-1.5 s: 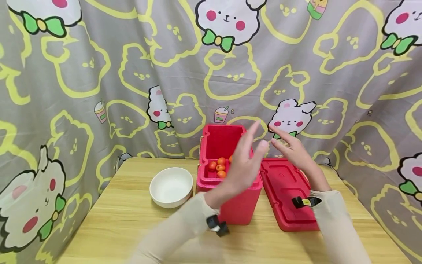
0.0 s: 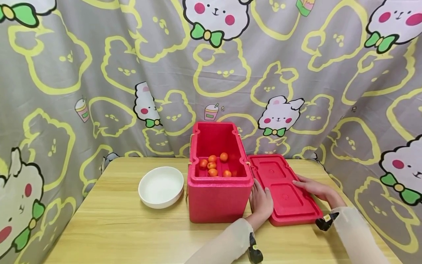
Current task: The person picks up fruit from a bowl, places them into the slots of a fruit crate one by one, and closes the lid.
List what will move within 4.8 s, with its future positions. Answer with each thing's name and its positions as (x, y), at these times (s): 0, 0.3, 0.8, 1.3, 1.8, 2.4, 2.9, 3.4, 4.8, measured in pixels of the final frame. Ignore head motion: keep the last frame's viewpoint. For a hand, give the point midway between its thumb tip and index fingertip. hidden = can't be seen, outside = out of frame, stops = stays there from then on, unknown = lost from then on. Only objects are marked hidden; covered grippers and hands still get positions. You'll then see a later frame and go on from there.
red foam crate lid: (282, 188) (282, 187) (286, 169) (291, 143) (260, 124) (220, 110) (219, 92) (218, 115) (221, 147)
left hand: (263, 184) (262, 183) (272, 172) (280, 159) (235, 129) (188, 106) (179, 100) (178, 101) (199, 139)
right hand: (294, 180) (294, 179) (304, 161) (309, 137) (282, 115) (249, 109) (246, 103) (246, 104) (239, 138)

